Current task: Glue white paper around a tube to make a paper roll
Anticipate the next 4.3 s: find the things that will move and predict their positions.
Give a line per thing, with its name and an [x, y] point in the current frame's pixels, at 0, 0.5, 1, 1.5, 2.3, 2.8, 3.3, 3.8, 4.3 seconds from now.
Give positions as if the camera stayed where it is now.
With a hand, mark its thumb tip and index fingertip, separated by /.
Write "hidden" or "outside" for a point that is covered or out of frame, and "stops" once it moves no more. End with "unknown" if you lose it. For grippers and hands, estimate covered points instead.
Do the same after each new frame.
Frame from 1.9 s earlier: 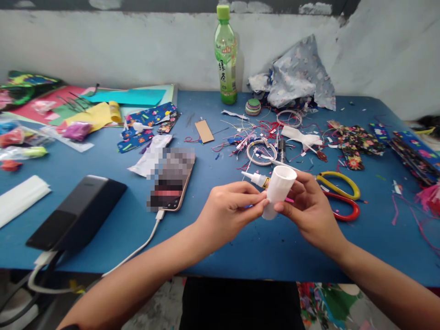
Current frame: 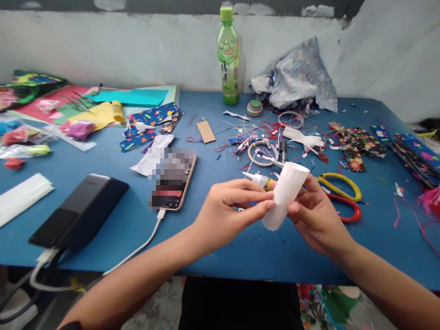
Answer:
left hand: [273, 204]/[281, 197] [266, 201]/[267, 206] [269, 202]/[275, 202] [267, 203]/[268, 206] [267, 201]/[275, 201] [266, 203]/[270, 205] [267, 199]/[265, 206] [267, 201]/[264, 206] [264, 190]/[270, 191]
right hand: [288, 204]/[289, 175] [276, 207]/[289, 180] [282, 201]/[285, 177] [273, 206]/[286, 181] [280, 202]/[288, 176] [274, 205]/[285, 179] [283, 198]/[273, 177] [275, 202]/[266, 181] [290, 187]/[278, 174]

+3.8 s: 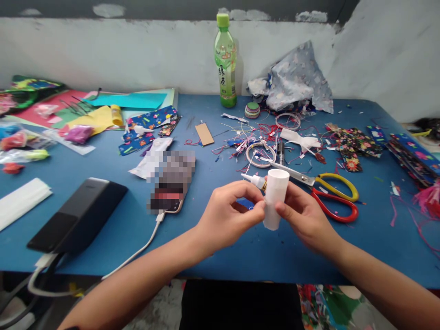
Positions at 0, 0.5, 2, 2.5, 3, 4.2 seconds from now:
white paper roll: [275, 199] [281, 196] [307, 197] [292, 194] [274, 193] [271, 209]
left hand: [264, 202]/[262, 207] [261, 191]/[268, 192] outside unknown
right hand: [273, 202]/[264, 182] [287, 188]/[275, 175] [320, 184]/[293, 175] [313, 179]/[277, 188] [275, 211]/[276, 188] [267, 214]/[282, 186]

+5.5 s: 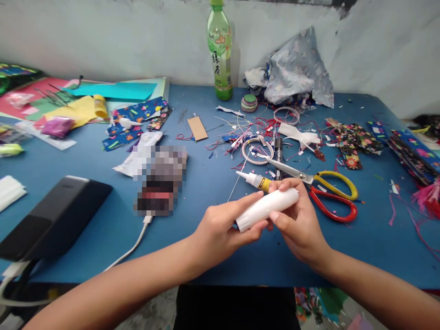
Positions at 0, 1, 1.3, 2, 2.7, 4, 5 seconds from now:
white paper roll: [267, 209] [253, 218] [252, 217] [254, 222] [255, 223] [253, 228] [255, 241]
left hand: [264, 222]/[263, 196] [260, 225]/[262, 208] [259, 224]/[262, 216] [261, 230]/[262, 210] [261, 232]/[265, 209] [261, 235]/[262, 215] [262, 250]/[266, 232]
right hand: [268, 212]/[284, 192] [270, 219]/[266, 218] [269, 217]/[267, 219] [273, 211]/[272, 220] [273, 210]/[270, 213] [270, 222]/[266, 225] [274, 232]/[266, 235]

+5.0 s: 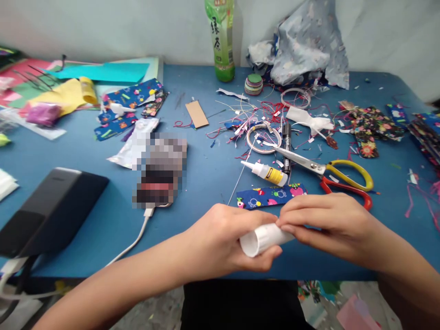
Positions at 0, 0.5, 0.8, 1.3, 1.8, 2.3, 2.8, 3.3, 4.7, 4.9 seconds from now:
white paper roll: [266, 237] [264, 234] [264, 233] [279, 218] [285, 213] [287, 218] [287, 227] [286, 223] [276, 218] [278, 216]
left hand: [273, 247]/[277, 227] [275, 243]/[277, 224] [274, 243]/[278, 221] [272, 235]/[283, 205] [275, 232]/[280, 203] [277, 240]/[282, 207] [279, 248]/[283, 215] [276, 243]/[280, 211] [265, 231]/[270, 211] [270, 230]/[273, 206]
right hand: [287, 227]/[278, 231] [290, 233]/[283, 236] [285, 222]/[283, 227] [303, 203]/[300, 206] [320, 184]/[318, 190] [304, 186]/[314, 171] [299, 177]/[296, 162] [305, 169]/[305, 145] [290, 204]/[276, 199] [309, 189]/[308, 205]

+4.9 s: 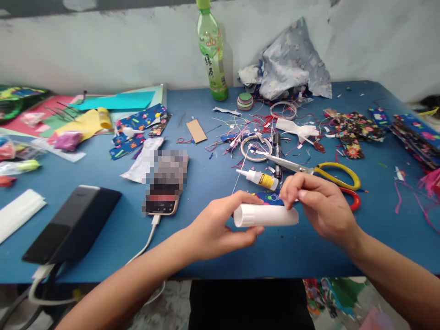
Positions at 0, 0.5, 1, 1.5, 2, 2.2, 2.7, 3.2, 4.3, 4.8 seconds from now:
white paper roll: [266, 215] [268, 204] [264, 199] [260, 204] [266, 207] [271, 207] [266, 209] [268, 212] [266, 207] [267, 208]
left hand: [260, 228]/[262, 207] [257, 212]/[255, 194] [258, 217]/[248, 200] [254, 214]/[248, 205] [250, 203]/[256, 207] [253, 211]/[258, 211] [253, 210]/[254, 218] [256, 216]/[258, 220] [253, 213]/[258, 208] [251, 217]/[258, 214]
right hand: [290, 190]/[288, 203] [302, 162]/[304, 187] [265, 214]/[271, 169] [259, 220]/[269, 190] [262, 219]/[273, 189] [264, 219]/[275, 188] [262, 221]/[267, 189] [265, 227]/[269, 192] [264, 216]/[269, 185] [261, 223]/[268, 188]

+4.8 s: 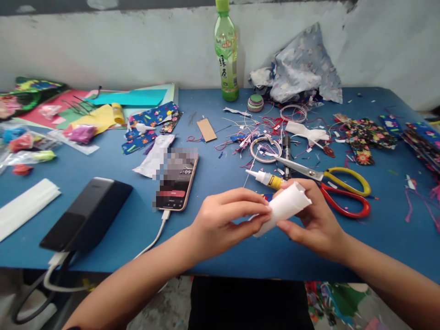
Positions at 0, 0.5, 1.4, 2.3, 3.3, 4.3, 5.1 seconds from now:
white paper roll: [281, 209] [282, 211] [291, 206] [287, 214] [284, 212] [284, 214] [284, 216]
left hand: [265, 218]/[272, 215] [265, 220]/[273, 222] [272, 224]/[272, 224] [271, 221]/[271, 185] [278, 224]/[284, 197] [279, 227]/[287, 199] [281, 231]/[287, 203]
right hand: [274, 224]/[282, 190] [277, 224]/[282, 189] [271, 220]/[297, 195] [277, 241]/[297, 201] [284, 215]/[303, 195] [285, 215]/[302, 196] [289, 219]/[304, 200]

